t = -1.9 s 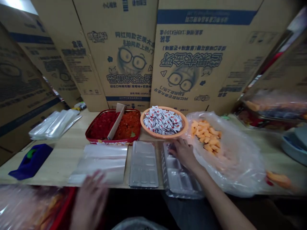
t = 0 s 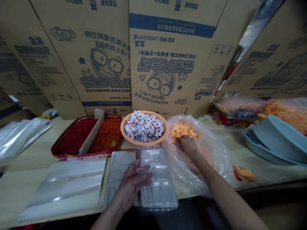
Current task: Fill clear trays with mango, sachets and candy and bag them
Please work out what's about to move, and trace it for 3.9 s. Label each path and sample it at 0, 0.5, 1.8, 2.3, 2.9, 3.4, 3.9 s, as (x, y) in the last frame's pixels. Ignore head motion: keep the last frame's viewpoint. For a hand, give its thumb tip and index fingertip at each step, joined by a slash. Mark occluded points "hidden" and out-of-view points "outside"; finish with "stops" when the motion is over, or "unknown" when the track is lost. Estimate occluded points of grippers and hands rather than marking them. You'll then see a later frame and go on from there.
clear compartment tray: (151, 176) (153, 176) (136, 171) (121, 172) (90, 171) (64, 163) (63, 161)
orange mango piece: hidden (179, 135) (134, 155) (117, 155) (80, 158) (38, 160) (44, 155)
orange mango piece: hidden hidden (169, 138) (127, 151) (90, 154) (51, 153) (54, 149)
left hand: (147, 174)/(141, 160) (149, 174)/(143, 160) (134, 174)/(131, 159) (115, 175)/(114, 159) (74, 179)/(77, 164) (42, 175)/(39, 165) (48, 167)/(47, 159)
right hand: (181, 140)/(182, 141) (177, 136)/(177, 137) (169, 137)/(172, 139) (128, 151)/(130, 148) (110, 140)/(108, 140) (109, 143)/(107, 146) (107, 140)/(106, 141)

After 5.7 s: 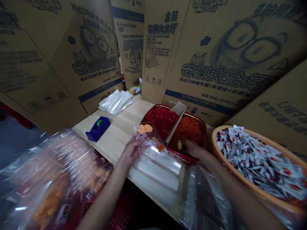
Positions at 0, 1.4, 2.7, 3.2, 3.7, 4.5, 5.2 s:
clear compartment tray: (151, 141) (149, 142) (147, 142) (147, 141) (145, 141) (164, 165) (223, 190)
orange mango piece: (141, 129) (140, 129) (139, 130) (138, 129) (137, 128) (157, 141) (213, 159)
orange mango piece: (148, 128) (147, 129) (146, 129) (144, 128) (144, 128) (168, 142) (229, 165)
orange gummy candies: (160, 147) (156, 148) (152, 151) (151, 150) (149, 149) (171, 181) (234, 216)
red gummy candy: hidden hidden hidden hidden hidden (166, 173) (226, 202)
left hand: (143, 142)/(141, 133) (142, 143)/(139, 134) (141, 143)/(139, 135) (139, 145)/(136, 132) (138, 144)/(135, 131) (155, 166)/(154, 147) (211, 189)/(204, 162)

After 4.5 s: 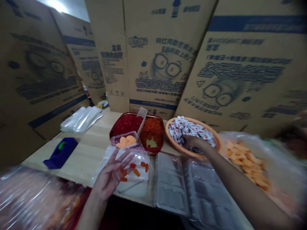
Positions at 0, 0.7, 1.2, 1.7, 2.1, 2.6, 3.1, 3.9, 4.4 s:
clear compartment tray: (130, 160) (172, 162) (180, 162) (179, 162) (174, 160) (174, 163) (173, 165) (146, 169) (135, 175)
orange mango piece: (122, 142) (164, 143) (171, 142) (169, 144) (165, 145) (164, 146) (164, 147) (138, 153) (126, 157)
orange mango piece: (131, 141) (173, 144) (175, 144) (177, 144) (173, 144) (172, 146) (172, 146) (147, 151) (135, 155)
orange gummy candies: (137, 171) (180, 177) (190, 174) (186, 173) (183, 172) (182, 177) (181, 179) (153, 186) (140, 190)
red gummy candy: (133, 165) (175, 170) (185, 167) (182, 167) (178, 167) (178, 171) (176, 173) (149, 179) (137, 184)
white and red sachet: hidden (195, 142) (176, 153) (170, 155) (166, 156) (166, 160) (165, 161) (138, 168) (125, 173)
white and red sachet: hidden hidden hidden hidden (195, 140) (178, 153) (179, 157) (153, 163) (141, 167)
left hand: (122, 163)/(121, 148) (164, 164)/(160, 148) (176, 165)/(171, 148) (173, 166)/(169, 149) (169, 167)/(164, 149) (169, 171)/(164, 151) (167, 173)/(160, 150) (139, 181)/(134, 156) (124, 186)/(122, 162)
right hand: (186, 146)/(182, 140) (198, 143)/(192, 144) (180, 148)/(176, 144) (192, 141)/(191, 140) (192, 140)/(193, 143) (181, 150)/(181, 149) (204, 161)/(202, 160) (169, 162)/(168, 154) (161, 158)/(164, 153)

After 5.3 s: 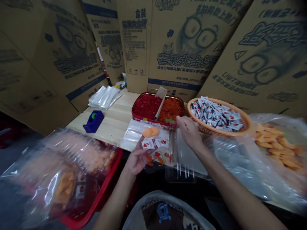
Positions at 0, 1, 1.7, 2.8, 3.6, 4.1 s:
clear compartment tray: (156, 147) (184, 146) (205, 145) (210, 145) (209, 106) (211, 112)
orange mango piece: (147, 132) (178, 124) (207, 122) (216, 120) (226, 92) (225, 100)
orange mango piece: (155, 131) (188, 126) (219, 125) (228, 126) (235, 100) (235, 108)
orange gummy candies: (160, 160) (183, 158) (203, 157) (207, 155) (194, 119) (195, 126)
red gummy candy: (157, 155) (181, 152) (203, 150) (208, 148) (197, 114) (199, 123)
white and red sachet: (148, 144) (174, 137) (199, 134) (204, 131) (205, 98) (204, 108)
white and red sachet: (162, 142) (192, 142) (218, 144) (224, 143) (216, 113) (216, 122)
clear tray lid: hidden (183, 145) (204, 144) (209, 144) (213, 104) (213, 110)
clear flat plastic bag: (139, 137) (139, 137) (147, 138) (152, 140) (162, 143) (168, 145)
left hand: (147, 149)/(144, 135) (160, 130)/(163, 129) (157, 135)/(157, 135) (164, 129)/(161, 134) (177, 140)/(167, 141) (170, 137)/(161, 141)

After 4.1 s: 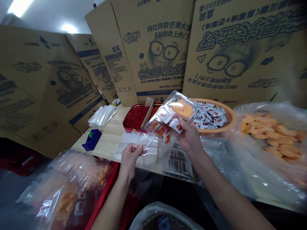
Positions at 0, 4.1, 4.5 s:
clear compartment tray: hidden (225, 163) (229, 169)
left hand: (143, 145)/(138, 150) (201, 183)/(211, 167) (223, 158)/(211, 148)
right hand: (178, 119)/(180, 113) (219, 136)/(213, 134) (276, 132)/(270, 130)

